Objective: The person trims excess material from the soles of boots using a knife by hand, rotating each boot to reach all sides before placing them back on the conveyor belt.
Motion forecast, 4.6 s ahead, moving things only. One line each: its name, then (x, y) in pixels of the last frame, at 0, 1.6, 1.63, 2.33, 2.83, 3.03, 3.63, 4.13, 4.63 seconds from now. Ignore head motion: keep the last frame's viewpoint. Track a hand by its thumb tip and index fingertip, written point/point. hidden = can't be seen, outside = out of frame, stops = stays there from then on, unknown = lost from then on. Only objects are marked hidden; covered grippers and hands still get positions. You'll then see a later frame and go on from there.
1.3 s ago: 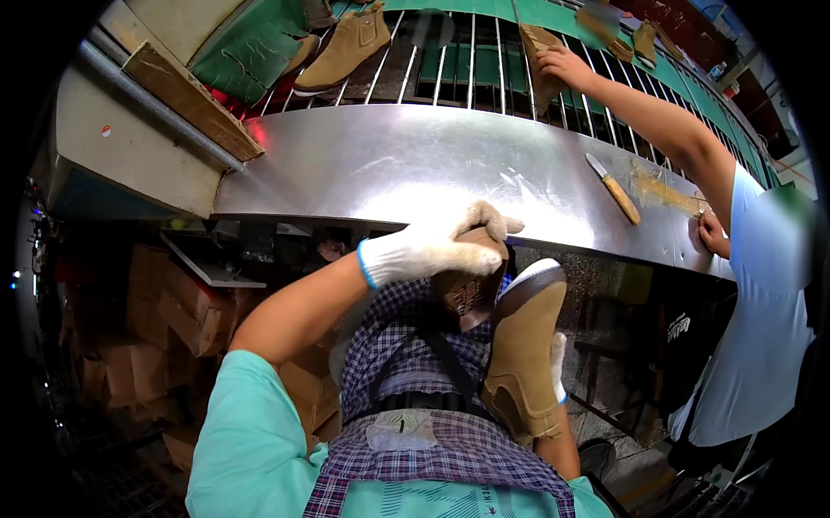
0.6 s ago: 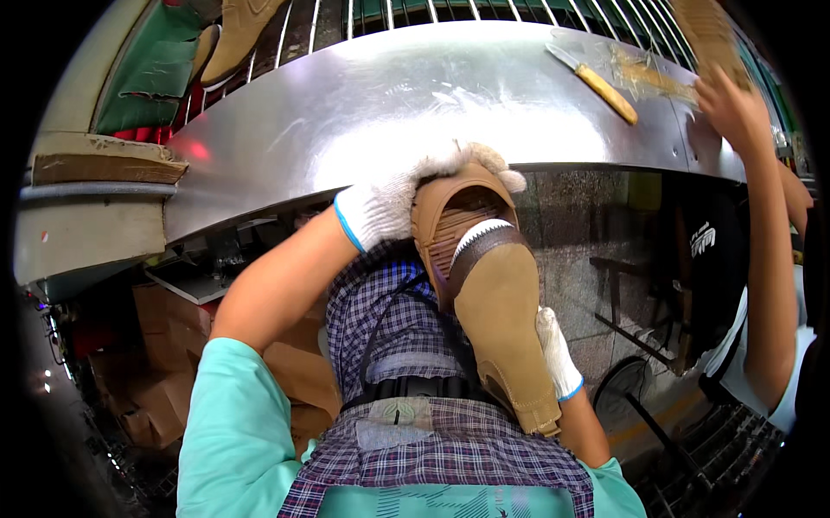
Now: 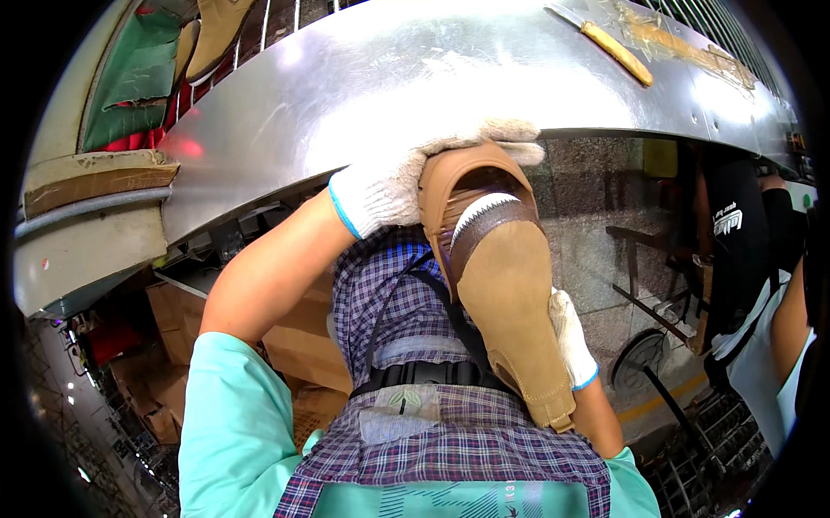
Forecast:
tan suede boot upper: (511, 304) (506, 291) (509, 283) (408, 232) (381, 245) (378, 238) (386, 262) (380, 291) (379, 297)
brown rubber lug sole: (462, 188) (478, 208) (481, 192) (375, 115) (393, 138) (390, 128) (389, 142) (361, 162) (363, 175)
wooden-handled knife: (604, 44) (604, 44) (604, 44) (620, 48) (461, 235) (438, 186) (479, 169) (437, 227) (513, 336)
left hand: (474, 120)/(529, 135) (487, 158)/(525, 166) (481, 146)/(517, 151) (353, 82)/(401, 101) (354, 101)/(397, 113) (352, 90)/(401, 109) (344, 99)/(400, 119) (337, 119)/(397, 140) (330, 127)/(393, 144)
right hand: (547, 285)/(511, 276) (534, 264)/(509, 268) (536, 253)/(510, 257) (637, 84)/(641, 52) (464, 260)/(455, 253) (436, 205)/(445, 211) (469, 217)/(481, 187) (430, 251)/(449, 238) (488, 347)/(484, 316)

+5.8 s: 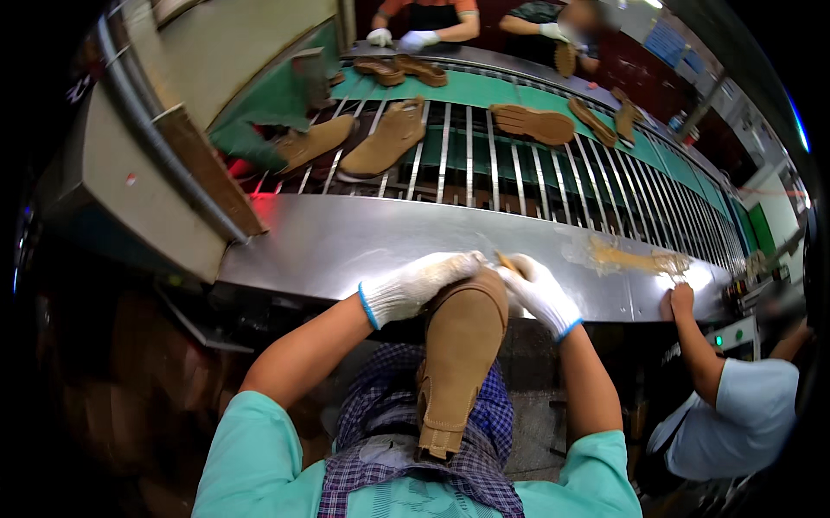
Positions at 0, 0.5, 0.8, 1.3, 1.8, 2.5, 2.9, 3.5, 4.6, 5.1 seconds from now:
tan suede boot upper: (459, 360) (473, 379) (421, 298) (410, 230) (404, 264) (441, 272) (478, 279) (500, 258) (518, 255) (489, 354)
brown rubber lug sole: (480, 287) (479, 306) (453, 245) (466, 203) (497, 233) (519, 249) (527, 253) (538, 238) (549, 232) (519, 333)
left hand: (480, 261)/(493, 273) (422, 297)/(432, 285) (359, 300)/(383, 291) (420, 257)/(406, 207) (396, 304)/(363, 219) (437, 320)/(428, 230) (468, 317)/(464, 221) (496, 298)/(463, 222) (497, 298)/(500, 221) (463, 396)/(493, 368)
right hand: (500, 273)/(507, 264) (509, 305)/(523, 273) (548, 287)/(540, 249) (445, 238)/(452, 192) (546, 237)/(500, 195) (579, 257)/(545, 199) (550, 294)/(519, 212) (564, 271)/(537, 198) (545, 247)/(544, 203) (530, 400)/(562, 373)

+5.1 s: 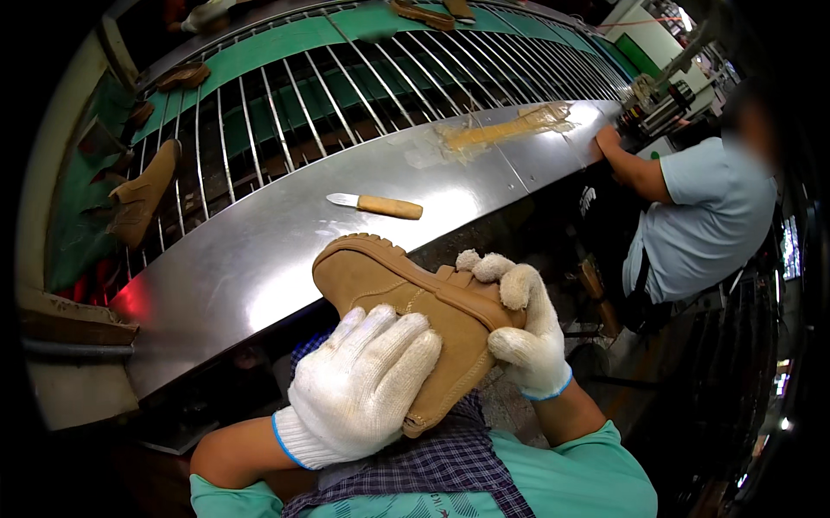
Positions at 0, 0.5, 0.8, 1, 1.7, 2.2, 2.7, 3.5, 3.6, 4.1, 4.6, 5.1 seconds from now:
tan suede boot upper: (415, 324) (407, 333) (383, 351) (385, 350) (389, 353) (387, 352) (386, 353) (381, 356) (381, 355) (382, 360) (384, 354) (387, 355)
brown rubber lug sole: (434, 281) (430, 303) (414, 325) (416, 321) (416, 324) (417, 320) (415, 321) (415, 328) (414, 326) (411, 332) (401, 305) (418, 321)
left hand: (418, 380)/(429, 338) (432, 405)/(448, 379) (410, 442)/(423, 424) (413, 444)/(425, 424) (408, 438)/(423, 422) (417, 440)/(433, 423) (410, 441)/(425, 424) (407, 444)/(425, 423) (406, 444)/(424, 423) (405, 445)/(421, 423) (414, 445)/(430, 422) (418, 442)/(431, 421)
right hand: (490, 345)/(508, 296) (485, 366)/(493, 322) (439, 373)/(438, 331) (429, 373)/(431, 328) (435, 369)/(434, 324) (440, 380)/(439, 340) (449, 371)/(441, 340) (440, 385)/(438, 355) (435, 378)/(430, 350) (411, 321)/(403, 296) (405, 316)/(409, 292) (425, 330)/(419, 300)

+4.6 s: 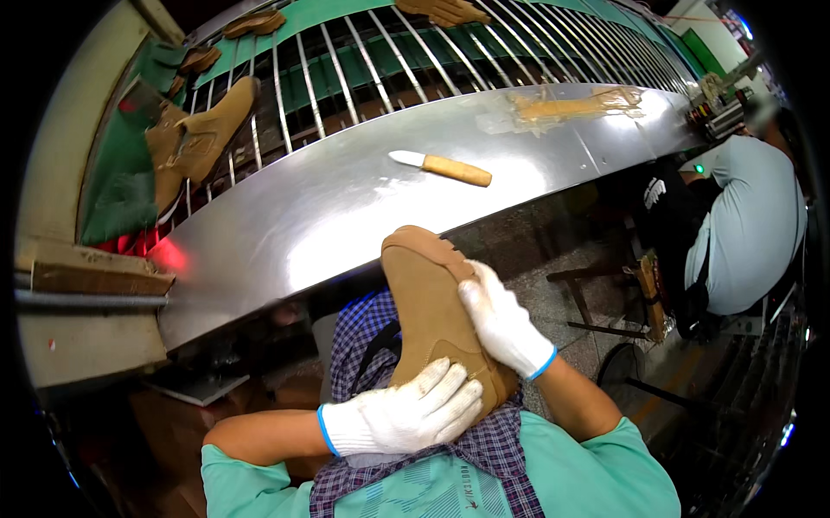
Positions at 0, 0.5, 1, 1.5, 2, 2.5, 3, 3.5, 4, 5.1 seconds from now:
tan suede boot upper: (434, 324) (437, 325) (439, 322) (438, 321) (435, 327) (433, 327) (431, 328) (265, 195) (342, 255) (325, 272)
brown rubber lug sole: (460, 275) (476, 294) (477, 302) (478, 303) (475, 302) (477, 318) (472, 308) (319, 157) (329, 215) (323, 207)
wooden-handled knife: (442, 167) (442, 167) (442, 167) (442, 167) (442, 167) (442, 167) (442, 167) (437, 160) (451, 156) (347, 242)
left hand: (449, 424)/(470, 402) (453, 420)/(471, 401) (451, 421)/(477, 401) (452, 419)/(474, 400) (447, 420)/(466, 403) (447, 420)/(468, 400) (445, 425)/(463, 406) (262, 218)/(235, 189) (327, 304)/(301, 319) (313, 283)/(280, 245)
right hand: (463, 287)/(468, 263) (482, 304)/(478, 272) (445, 262)/(455, 259) (456, 264)/(453, 269) (480, 328)/(476, 298) (447, 285)/(450, 242) (472, 362)/(468, 309) (463, 187)/(454, 156) (441, 179)/(437, 152) (369, 253)/(376, 222)

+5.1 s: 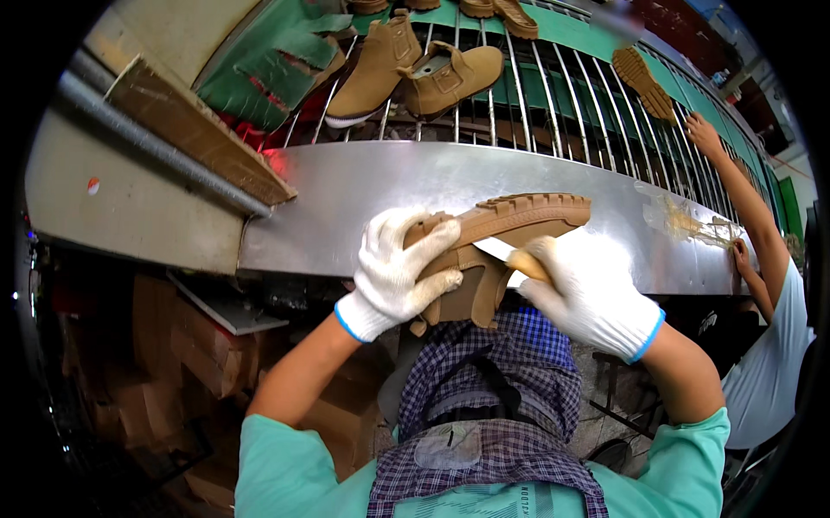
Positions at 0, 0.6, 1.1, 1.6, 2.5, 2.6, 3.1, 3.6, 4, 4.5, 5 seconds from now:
tan suede boot upper: (477, 275) (481, 262) (477, 260) (486, 257) (495, 269) (494, 272) (491, 275) (490, 268) (492, 269) (481, 275) (458, 255)
brown rubber lug sole: (506, 216) (505, 208) (505, 201) (514, 203) (534, 206) (535, 203) (532, 207) (534, 203) (535, 202) (541, 203) (463, 211)
wooden-handled knife: (516, 259) (534, 246) (542, 243) (584, 182) (559, 252) (551, 248) (530, 246) (549, 246) (549, 237) (541, 222) (572, 231)
left hand: (453, 277)/(448, 228) (452, 259)/(453, 208) (471, 221)/(462, 193) (496, 222)/(499, 186) (528, 241)/(528, 177) (529, 236)/(527, 176) (516, 229)/(529, 174) (528, 231)/(530, 174) (525, 227)/(533, 173) (523, 236)/(540, 177) (417, 305)/(358, 256)
right hand: (536, 280)/(547, 255) (543, 270)/(547, 248) (554, 268)/(547, 253) (575, 196)/(562, 187) (550, 273)/(559, 250) (543, 264)/(545, 243) (525, 260)/(533, 255) (538, 261)/(520, 264) (536, 253)/(545, 246) (532, 247)/(544, 241) (556, 231)/(560, 178)

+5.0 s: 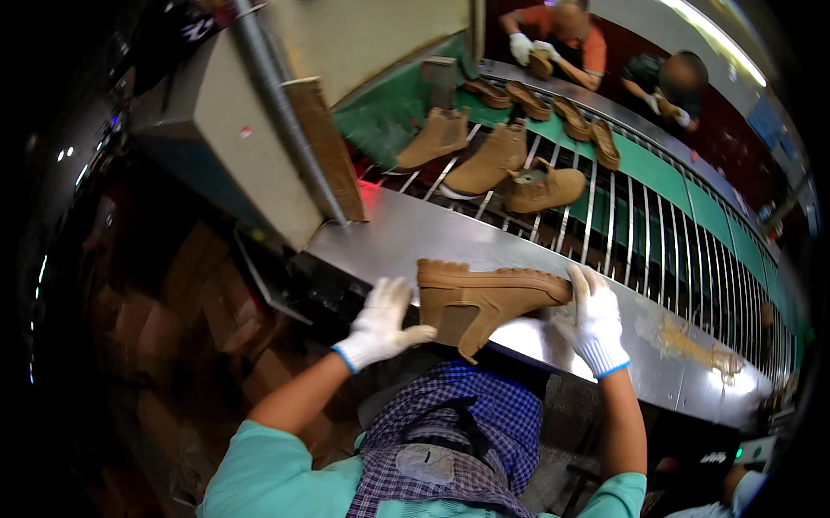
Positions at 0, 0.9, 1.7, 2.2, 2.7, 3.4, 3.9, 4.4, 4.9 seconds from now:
tan suede boot upper: (477, 308) (574, 256) (594, 381) (540, 401) (510, 414) (653, 274) (657, 268) (672, 279) (672, 279)
brown rubber lug sole: (493, 277) (622, 265) (637, 360) (579, 402) (557, 410) (683, 286) (668, 285) (682, 286) (682, 286)
wooden-handled knife: (567, 315) (602, 341) stops
left hand: (433, 333)/(405, 284) (598, 273)/(594, 207) (585, 415)/(624, 366) (528, 462)/(551, 458) (477, 477)/(493, 473) (471, 362)/(483, 330) (436, 236)/(424, 199) (461, 197)/(445, 176) (470, 201)/(460, 185)
right hand: (560, 317)/(573, 273) (641, 250)/(631, 200) (632, 415)/(660, 366) (570, 468)/(601, 442) (536, 435)/(528, 410) (692, 279)/(672, 268) (689, 266)/(702, 264) (618, 181)/(638, 161) (597, 202)/(609, 199)

